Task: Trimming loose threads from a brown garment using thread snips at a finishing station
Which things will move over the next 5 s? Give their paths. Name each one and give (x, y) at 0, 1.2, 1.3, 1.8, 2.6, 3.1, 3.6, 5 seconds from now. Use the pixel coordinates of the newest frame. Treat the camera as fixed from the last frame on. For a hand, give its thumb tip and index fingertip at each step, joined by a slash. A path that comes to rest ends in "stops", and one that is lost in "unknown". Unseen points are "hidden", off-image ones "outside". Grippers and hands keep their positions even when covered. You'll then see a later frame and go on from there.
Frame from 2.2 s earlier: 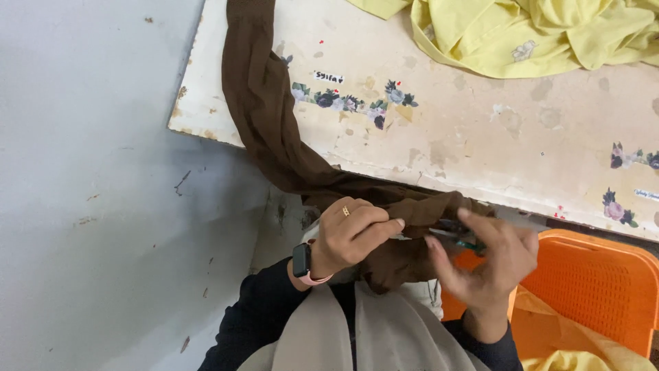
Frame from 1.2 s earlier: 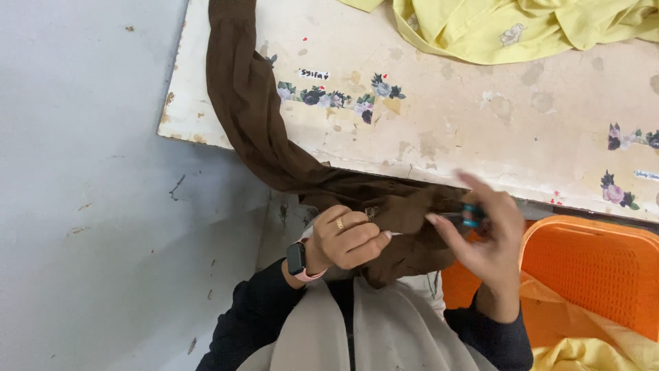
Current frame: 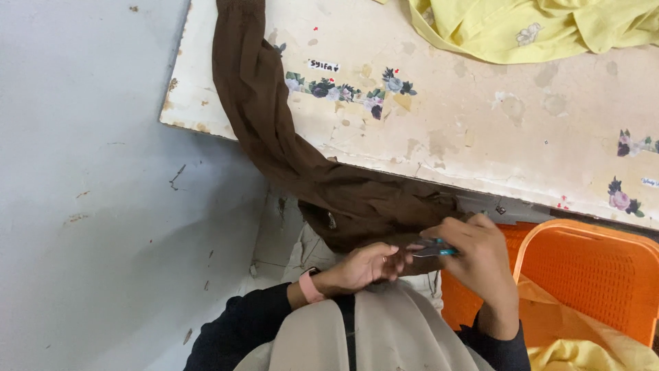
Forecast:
brown long-sleeved garment: (350, 198) (360, 195) (361, 196) (357, 195) (378, 195) (377, 182) (386, 190) (368, 178)
teal-handled thread snips: (432, 248) (463, 231) (461, 231) (446, 234) (492, 195) (514, 180) (485, 195) (437, 242)
left hand: (396, 250)/(414, 256) (413, 232)/(430, 225) (413, 231)/(430, 223) (401, 247)/(412, 224) (382, 224)/(367, 178) (341, 159)/(364, 146) (385, 207)/(385, 168) (413, 218)/(404, 203)
right hand: (434, 246)/(427, 240) (451, 226)/(462, 219) (454, 222)/(458, 221) (441, 229)/(444, 225) (462, 183)/(463, 183) (483, 168)/(480, 179) (446, 190)/(449, 191) (429, 210)/(430, 210)

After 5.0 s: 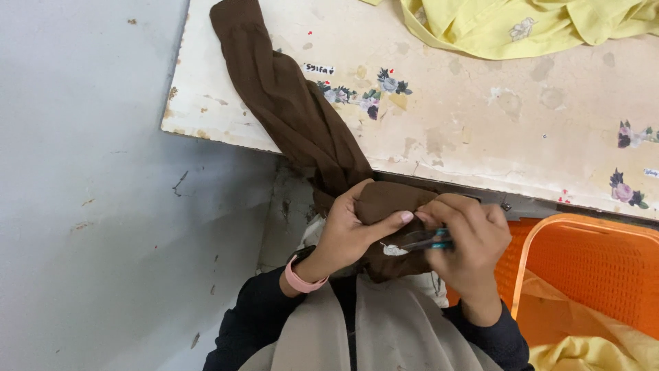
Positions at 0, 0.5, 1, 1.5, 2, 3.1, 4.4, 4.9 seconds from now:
brown long-sleeved garment: (360, 180) (363, 186) (365, 186) (362, 188) (366, 196) (365, 198) (368, 202) (354, 198)
teal-handled thread snips: (430, 241) (476, 225) (438, 216) (444, 253) (440, 281) (501, 254) (445, 254) (424, 266)
left hand: (405, 218)/(396, 203) (403, 210)/(387, 194) (404, 210)/(390, 191) (400, 231)/(371, 236) (353, 228)/(363, 253) (388, 249)/(402, 260) (366, 245)/(368, 173) (389, 246)/(391, 224)
right hand: (422, 210)/(423, 211) (437, 203)/(459, 198) (423, 212)/(428, 204) (454, 222)/(443, 221) (463, 238)/(454, 256) (460, 239)/(463, 253) (430, 228)/(429, 224) (410, 248)/(414, 239)

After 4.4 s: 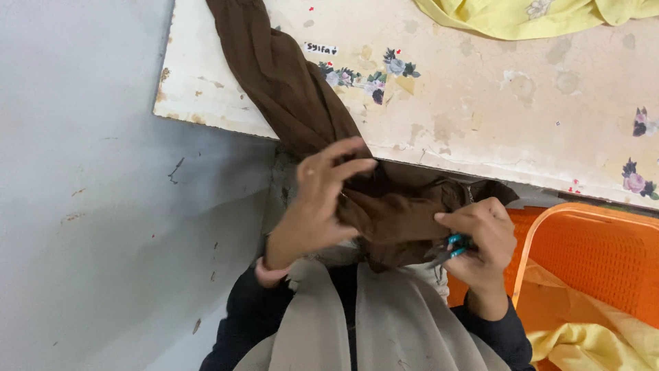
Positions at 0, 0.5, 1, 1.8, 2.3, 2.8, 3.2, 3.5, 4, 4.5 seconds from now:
brown long-sleeved garment: (371, 194) (356, 190) (361, 189) (358, 183) (360, 181) (360, 179) (361, 178) (361, 177) (361, 178) (352, 177)
teal-handled thread snips: (451, 248) (429, 261) (434, 265) (439, 225) (441, 223) (434, 220) (458, 215) (424, 244) (475, 244) (448, 215)
left hand: (371, 242)/(372, 166) (393, 241)/(395, 217) (408, 234)/(398, 208) (397, 224)/(382, 238) (398, 222)/(348, 237) (393, 224)/(383, 216) (391, 225)/(396, 202) (397, 221)/(406, 195) (351, 194)/(341, 213) (310, 172)/(321, 175)
right hand: (436, 221)/(434, 218) (415, 243)/(419, 233) (414, 245)/(420, 239) (422, 225)/(437, 217) (425, 221)/(443, 213) (427, 218)/(436, 211) (436, 193)/(432, 197) (425, 218)/(406, 221) (455, 226)/(451, 222) (416, 193)/(417, 191)

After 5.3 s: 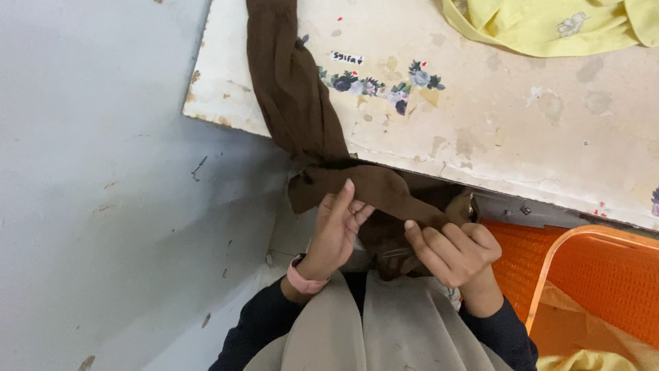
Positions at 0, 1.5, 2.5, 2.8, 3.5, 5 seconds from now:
brown long-sleeved garment: (358, 180) (358, 188) (367, 188) (368, 188) (368, 188) (366, 196)
teal-handled thread snips: (404, 255) (416, 218) (445, 242) (476, 246) (447, 229) (455, 268)
left hand: (350, 186)/(347, 213) (383, 212)/(389, 230) (388, 206)/(380, 234) (394, 208)/(381, 241) (396, 209)/(366, 242) (399, 234)/(396, 226)
right hand: (410, 222)/(410, 230) (431, 216)/(421, 213) (426, 227)/(430, 214) (459, 216)/(441, 227) (428, 225)/(457, 219) (423, 259)/(419, 265)

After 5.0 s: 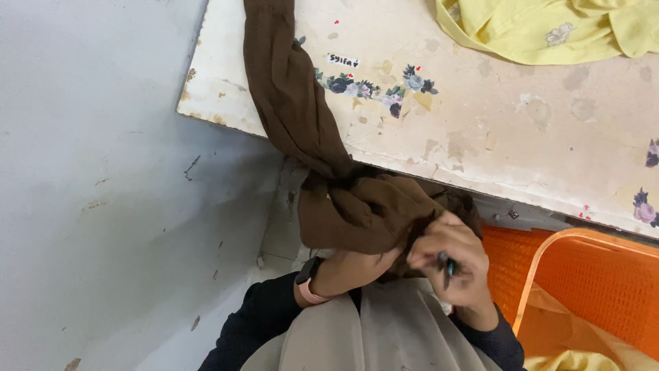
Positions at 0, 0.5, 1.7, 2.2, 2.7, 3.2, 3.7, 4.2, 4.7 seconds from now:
brown long-sleeved garment: (360, 196) (358, 196) (357, 190) (362, 187) (358, 177) (360, 177) (354, 180) (358, 178) (378, 207)
teal-handled thread snips: (447, 267) (430, 234) (460, 256) (429, 251) (447, 222) (438, 224) (400, 211) (410, 232) (522, 229)
left hand: (391, 234)/(389, 226) (394, 230)/(402, 216) (386, 210)/(394, 231) (401, 219)/(409, 212) (384, 205)/(375, 169) (380, 204)/(374, 177) (380, 212)/(375, 186) (350, 198)/(339, 191) (381, 176)/(377, 187)
right hand: (415, 258)/(412, 264) (412, 238)/(443, 221) (431, 237)/(438, 223) (431, 233)/(415, 222) (431, 224)/(447, 207) (426, 221)/(431, 214) (408, 211)/(404, 206) (420, 216)/(415, 194) (482, 213)/(487, 199)

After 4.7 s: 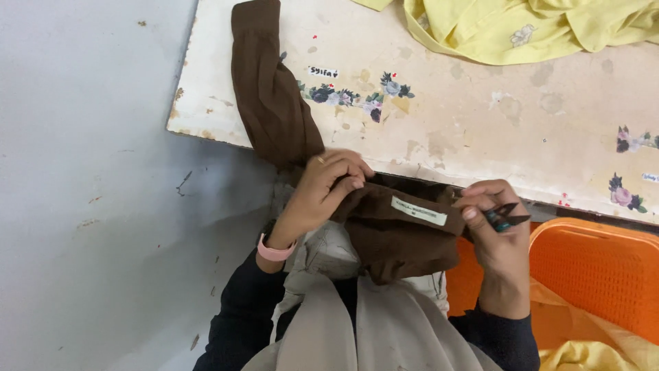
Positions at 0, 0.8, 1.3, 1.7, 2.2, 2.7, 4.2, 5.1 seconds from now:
brown long-sleeved garment: (366, 206) (337, 195) (341, 207) (398, 206) (379, 202) (373, 202) (339, 202) (339, 206)
teal-handled thread snips: (504, 217) (471, 199) (404, 195) (467, 204) (544, 216) (513, 246) (391, 243) (388, 250)
left hand: (364, 175)/(362, 186) (268, 169)/(240, 167) (300, 208)/(264, 200) (300, 165)/(302, 173) (351, 230)/(349, 192) (352, 235)/(354, 223) (264, 198)/(311, 178) (282, 213)/(277, 201)
right hand: (465, 205)/(469, 191) (439, 192)/(445, 172) (394, 203)/(377, 190) (622, 227)/(602, 222) (521, 198)/(530, 192) (508, 229)/(492, 215) (370, 238)/(382, 235) (366, 252)/(361, 247)

